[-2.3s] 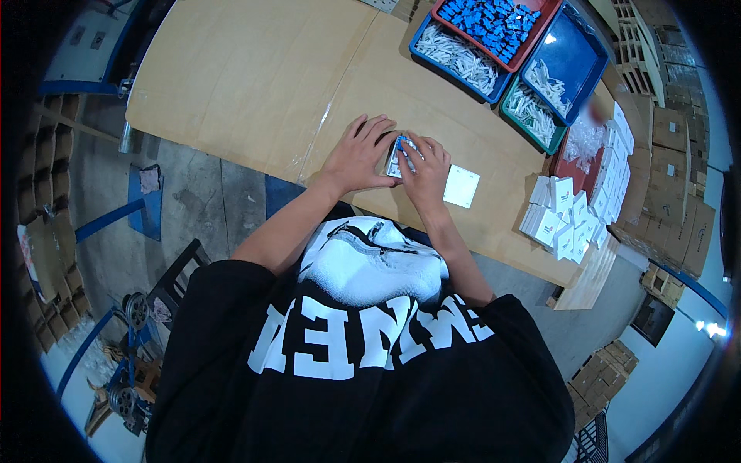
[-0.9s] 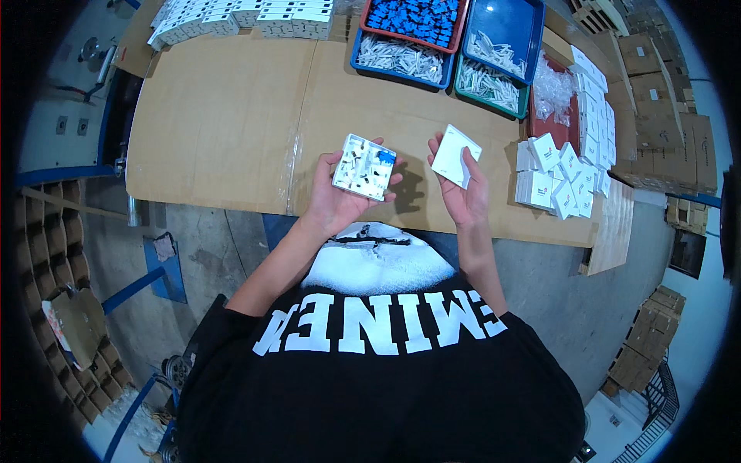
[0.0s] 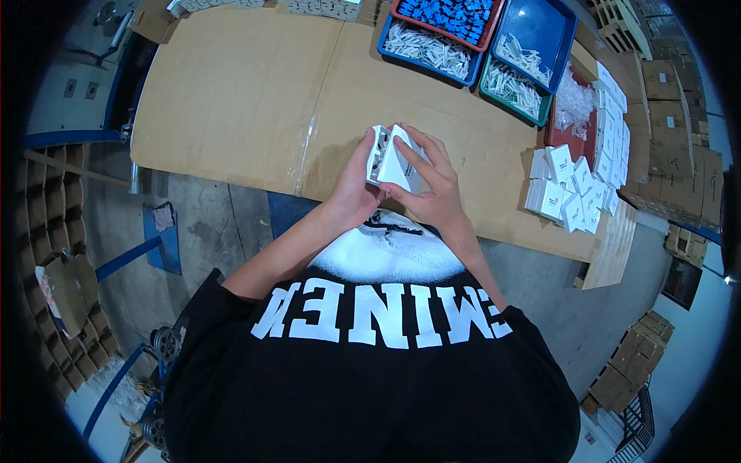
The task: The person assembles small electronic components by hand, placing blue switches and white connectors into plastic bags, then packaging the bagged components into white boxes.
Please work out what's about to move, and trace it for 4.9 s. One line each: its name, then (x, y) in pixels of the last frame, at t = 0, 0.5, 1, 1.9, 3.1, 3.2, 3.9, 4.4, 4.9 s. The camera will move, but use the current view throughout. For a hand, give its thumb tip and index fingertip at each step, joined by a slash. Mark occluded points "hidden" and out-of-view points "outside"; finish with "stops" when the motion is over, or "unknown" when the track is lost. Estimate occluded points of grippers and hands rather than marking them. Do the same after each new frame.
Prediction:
white plastic case base with components: (377, 155) (381, 155) (382, 155) (410, 134) (411, 132) (404, 137) outside outside outside
white square case cover: (399, 161) (395, 160) (394, 160) (409, 136) (410, 134) (402, 140) outside outside outside
left hand: (368, 130)/(398, 136) (374, 132)/(403, 130) (373, 133)/(402, 128) (383, 140)/(387, 117) (373, 127)/(379, 117) (351, 115)/(349, 102) (313, 101)/(296, 83) stops
right hand: (385, 187)/(395, 140) (380, 189)/(389, 143) (380, 192)/(388, 144) (423, 150)/(421, 132) (391, 152)/(403, 125) (396, 148)/(403, 127) outside outside outside

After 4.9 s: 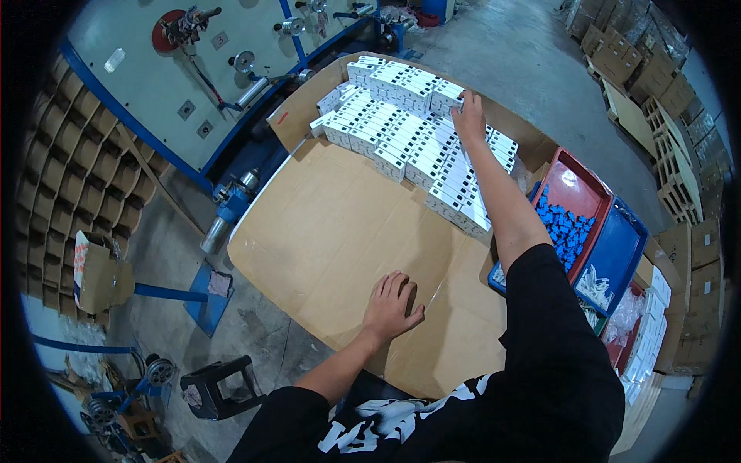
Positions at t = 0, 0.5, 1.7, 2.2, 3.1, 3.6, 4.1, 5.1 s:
white plastic case base with components: hidden hidden (602, 425) (611, 400) (579, 445) (507, 456) (480, 460) (470, 450)
white square case cover: hidden hidden (604, 424) (614, 399) (584, 443) (510, 456) outside (474, 453)
left hand: (422, 308)/(413, 285) (419, 302)/(413, 281) (421, 383)/(423, 367) (420, 371)/(420, 360) (441, 403)/(446, 391) (493, 460)/(507, 424) outside/(490, 428) (471, 440)/(480, 414)
right hand: (455, 109)/(462, 98) (476, 296)/(480, 291) (600, 416)/(602, 419) (606, 393)/(609, 401) (578, 449)/(591, 450) (514, 460)/(530, 456) outside/(502, 457) outside/(485, 442)

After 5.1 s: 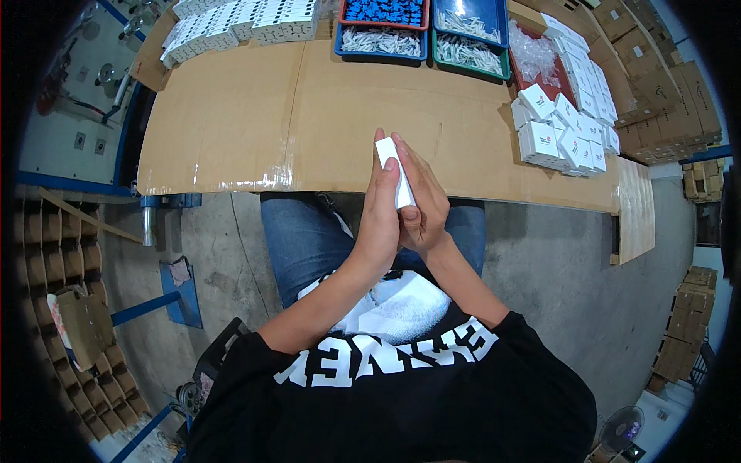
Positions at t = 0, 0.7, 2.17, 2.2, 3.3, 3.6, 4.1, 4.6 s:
white plastic case base with components: (393, 171) (394, 177) (366, 164) (366, 164) (361, 162) (364, 165) (367, 172) (375, 172)
white square case cover: (401, 172) (401, 177) (372, 162) (372, 163) (368, 165) (371, 167) (379, 172) (378, 172)
left hand: (385, 160)/(390, 145) (388, 165)/(388, 145) (375, 174)/(347, 135) (375, 175)/(346, 135) (339, 163)/(359, 142) (349, 173)/(360, 148) (354, 175)/(365, 151) (374, 198)/(358, 137)
right hand: (406, 206)/(400, 147) (417, 209)/(402, 154) (393, 192)/(382, 157) (393, 192)/(383, 157) (364, 190)/(378, 149) (371, 193)/(381, 154) (380, 193)/(385, 158) (378, 179)/(377, 155)

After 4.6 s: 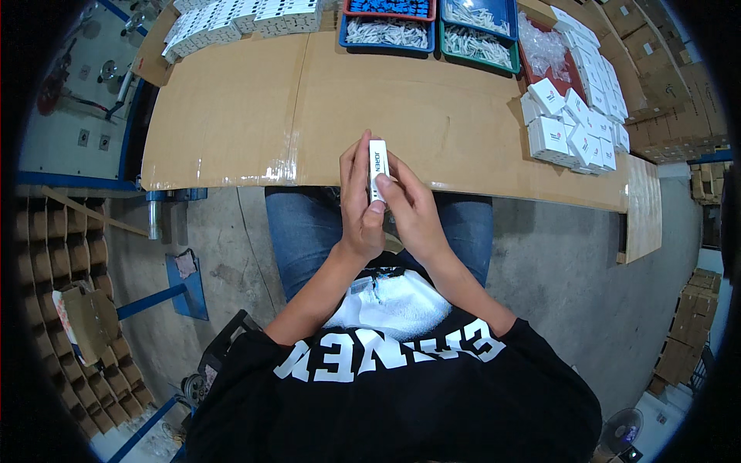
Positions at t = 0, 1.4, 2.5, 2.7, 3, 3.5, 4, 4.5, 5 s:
white plastic case base with components: (379, 169) (351, 165) (379, 196) (382, 197) (385, 187) (385, 180) (377, 167) (369, 168) (374, 184)
white square case cover: (382, 169) (363, 167) (389, 193) (392, 192) (394, 184) (390, 182) (383, 167) (381, 173) (378, 183)
left hand: (377, 196)/(362, 132) (333, 173)/(345, 126) (362, 167)/(394, 172) (365, 165)/(395, 170) (371, 161)/(395, 168) (380, 164)/(375, 151) (384, 175)/(368, 151) (390, 187)/(352, 140) (381, 211)/(358, 148)
right hand: (382, 176)/(381, 151) (390, 188)/(383, 151) (392, 222)/(388, 166) (396, 216)/(387, 166) (411, 200)/(390, 155) (392, 179)/(390, 155) (391, 185)/(389, 157) (401, 181)/(391, 154) (372, 184)/(369, 164)

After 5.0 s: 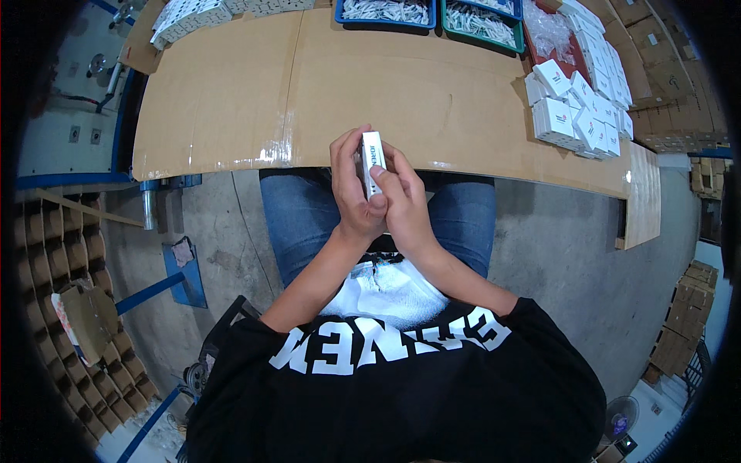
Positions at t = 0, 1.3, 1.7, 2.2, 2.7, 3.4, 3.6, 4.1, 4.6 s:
white plastic case base with components: (374, 164) (384, 147) (389, 179) (389, 176) (394, 180) (377, 168) (372, 171) (368, 176) (364, 169)
white square case cover: (379, 163) (396, 148) (401, 182) (404, 173) (406, 172) (382, 167) (378, 168) (379, 164) (385, 168)
left hand: (382, 195)/(356, 127) (394, 162)/(369, 118) (367, 143)/(405, 146) (372, 146)/(405, 152) (377, 149)/(408, 159) (398, 215)/(358, 122) (390, 232)/(354, 125) (374, 208)/(356, 139) (342, 185)/(344, 129)
right hand: (371, 164)/(368, 143) (395, 173)/(393, 147) (381, 219)/(390, 141) (404, 216)/(397, 138) (413, 211)/(400, 140) (380, 164)/(372, 136) (366, 171)/(368, 138) (380, 177)/(372, 146) (399, 161)/(369, 153)

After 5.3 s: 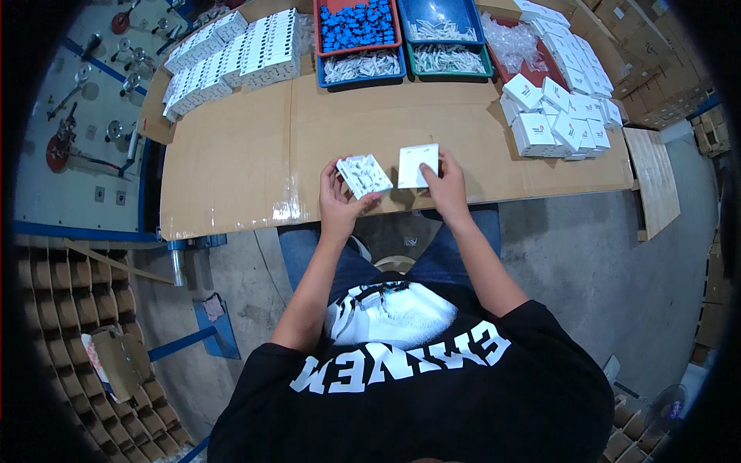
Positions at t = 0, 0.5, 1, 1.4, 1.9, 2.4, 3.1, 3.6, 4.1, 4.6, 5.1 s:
white plastic case base with components: (364, 176) (366, 157) (360, 159) (361, 172) (365, 179) (367, 161) (364, 148) stops
white square case cover: (418, 166) (429, 144) (435, 135) stops
small clear plastic bag: hidden hidden hidden hidden (525, 34) (544, 25) (418, 162) (402, 166) (398, 161) (395, 143) (396, 150)
left hand: (378, 195)/(341, 158) (368, 176)/(344, 144) (364, 174)/(339, 140) (370, 189)/(338, 152) (370, 191)/(340, 159) (369, 177)/(341, 147) (398, 155)/(405, 160) (381, 156)/(387, 158) (380, 161)/(387, 164) (390, 139)/(393, 146) (401, 162)/(398, 162)
right hand: (422, 165)/(422, 155) (435, 161)/(441, 143) (474, 130)/(473, 124) (552, 48)/(551, 45) (526, 41)/(524, 31) (549, 18)/(546, 24) (441, 159)/(441, 151) (424, 149)/(418, 153) (416, 140)/(414, 144) (398, 159)/(404, 144) (412, 162)/(408, 153)

